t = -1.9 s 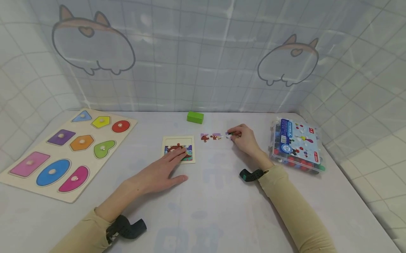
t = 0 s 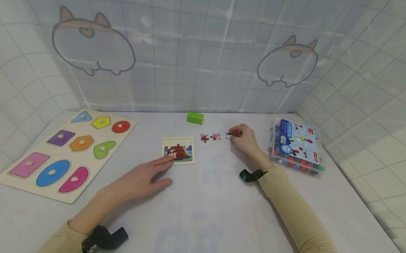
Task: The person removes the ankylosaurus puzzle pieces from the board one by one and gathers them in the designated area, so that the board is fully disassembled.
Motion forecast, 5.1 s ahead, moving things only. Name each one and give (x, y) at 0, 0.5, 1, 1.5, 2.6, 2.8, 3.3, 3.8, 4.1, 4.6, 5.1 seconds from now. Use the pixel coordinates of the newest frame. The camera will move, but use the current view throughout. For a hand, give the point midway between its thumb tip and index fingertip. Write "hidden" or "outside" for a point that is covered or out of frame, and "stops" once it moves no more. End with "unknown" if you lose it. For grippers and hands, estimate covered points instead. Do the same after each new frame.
right hand: (225, 134) (220, 131) (185, 134) (164, 143) (164, 150) (164, 150) (164, 149) (163, 149) stops

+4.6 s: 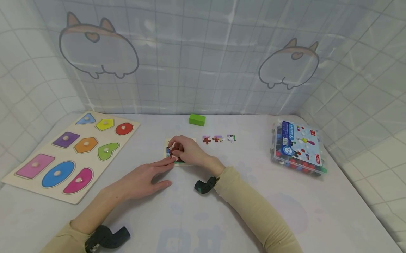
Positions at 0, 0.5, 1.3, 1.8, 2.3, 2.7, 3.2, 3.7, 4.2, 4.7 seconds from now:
blue puzzle piece with dinosaur head: (169, 151) (169, 150) (197, 144) (208, 148) stops
right hand: (165, 150) (163, 149) (192, 145) (204, 147) stops

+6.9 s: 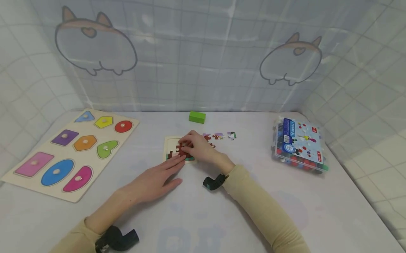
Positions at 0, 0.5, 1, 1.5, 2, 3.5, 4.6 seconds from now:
brown puzzle piece with dinosaur body: (181, 149) (181, 149) (181, 149) (181, 149) (180, 149) (180, 146) (220, 144)
right hand: (174, 146) (174, 147) (174, 147) (174, 147) (174, 147) (172, 145) (215, 138)

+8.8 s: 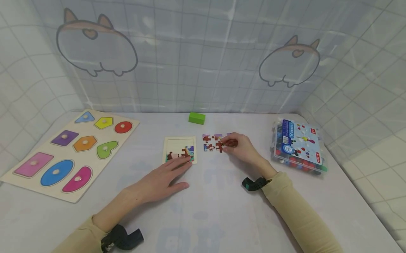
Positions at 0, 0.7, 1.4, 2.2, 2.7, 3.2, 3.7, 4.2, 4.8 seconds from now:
right hand: (217, 146) (212, 138) (183, 145) (181, 149) stops

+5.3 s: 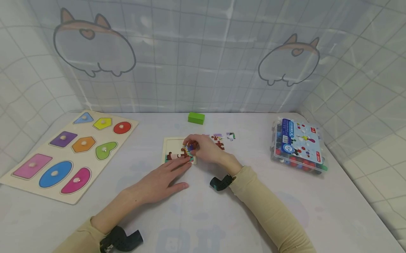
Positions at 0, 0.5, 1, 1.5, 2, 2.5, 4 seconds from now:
blue-green puzzle piece with dinosaur tail: (189, 148) (188, 148) (187, 147) (207, 147) (228, 144) (231, 146) (231, 147)
right hand: (182, 149) (179, 149) (181, 147) (202, 147) (221, 142) (229, 142) (228, 146)

